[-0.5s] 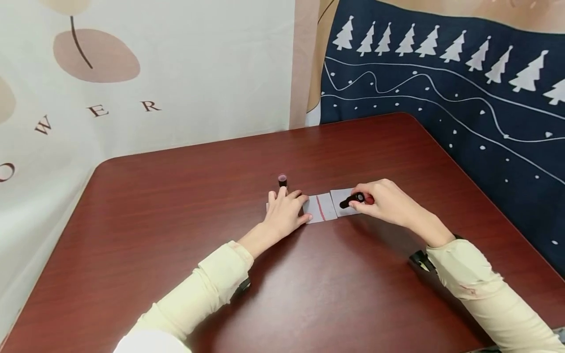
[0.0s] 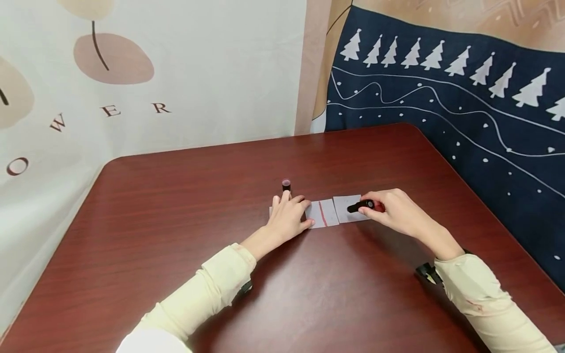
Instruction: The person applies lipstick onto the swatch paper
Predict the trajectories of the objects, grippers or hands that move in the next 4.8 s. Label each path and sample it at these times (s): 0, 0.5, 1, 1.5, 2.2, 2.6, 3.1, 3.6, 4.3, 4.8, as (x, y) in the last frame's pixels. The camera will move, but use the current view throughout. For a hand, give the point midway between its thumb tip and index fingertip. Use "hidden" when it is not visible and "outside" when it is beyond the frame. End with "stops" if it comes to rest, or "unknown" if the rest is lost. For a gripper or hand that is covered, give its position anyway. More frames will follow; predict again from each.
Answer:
black lipstick tube: (361, 206) (361, 205) (366, 198) (363, 192) (357, 188) (356, 189) (357, 190) stops
left hand: (305, 214) (307, 208) (330, 206) (333, 211) stops
right hand: (353, 210) (354, 210) (357, 202) (354, 191) (348, 190) (348, 191) (348, 192) stops

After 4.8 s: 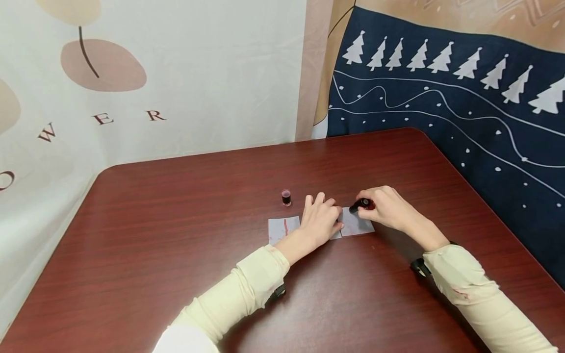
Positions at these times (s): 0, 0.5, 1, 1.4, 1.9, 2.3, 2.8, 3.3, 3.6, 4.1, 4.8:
black lipstick tube: (360, 204) (361, 205) (361, 206) (361, 207) (362, 209) (363, 210) (364, 211) (365, 213) (365, 214) stops
right hand: (350, 207) (351, 207) (351, 209) (351, 210) (352, 211) (353, 211) (354, 213) (354, 215) stops

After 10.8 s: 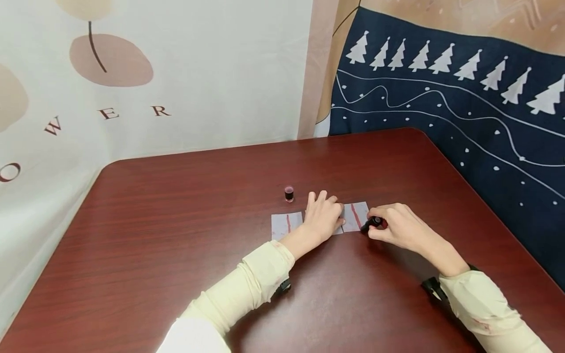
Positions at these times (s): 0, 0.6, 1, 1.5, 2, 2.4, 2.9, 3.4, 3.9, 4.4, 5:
black lipstick tube: (372, 223) (372, 223) (380, 218) (381, 210) (379, 196) (364, 191) (355, 196) (354, 196) (351, 200) (348, 198) (345, 199)
left hand: (337, 218) (336, 217) (337, 217) (337, 217) (338, 207) (354, 193) (351, 187) (350, 189) (347, 191) (344, 188) (339, 189)
right hand: (364, 227) (363, 226) (372, 221) (375, 213) (377, 198) (367, 198) (356, 201) (355, 202) (354, 206) (350, 205) (346, 206)

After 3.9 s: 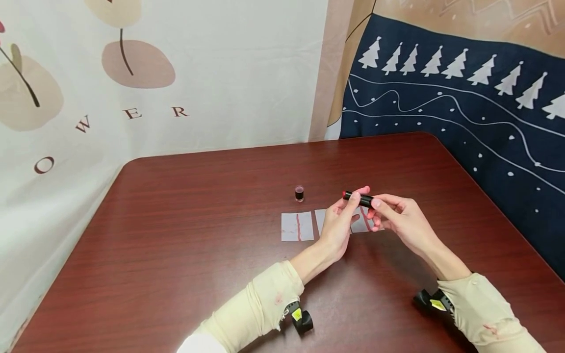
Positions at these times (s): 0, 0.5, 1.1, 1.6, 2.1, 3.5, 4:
black lipstick tube: (360, 199) (358, 198) (355, 199) (352, 199) (349, 201) (343, 204) (346, 208)
left hand: (357, 190) (353, 188) (349, 189) (346, 190) (343, 192) (336, 194) (340, 197)
right hand: (363, 206) (359, 204) (355, 205) (355, 203) (349, 206) (345, 211) (347, 215)

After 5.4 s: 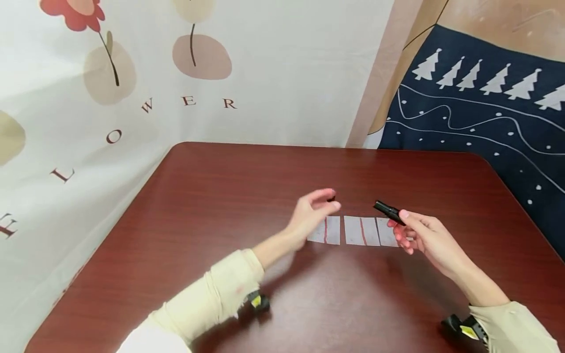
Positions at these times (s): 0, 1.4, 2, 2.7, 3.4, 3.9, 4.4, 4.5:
black lipstick tube: (391, 212) (385, 219) (382, 222) (384, 225) (381, 228) (381, 230) stops
black lipstick cap with clear tip: (331, 198) (338, 223) (338, 222) (342, 225) (350, 228) (355, 231) (360, 234) (361, 234)
left hand: (333, 198) (329, 228) (330, 226) (333, 228) (341, 232) (344, 234) (352, 237) (352, 237)
right hand: (386, 222) (381, 224) (381, 227) (381, 226) (377, 228) (377, 232) stops

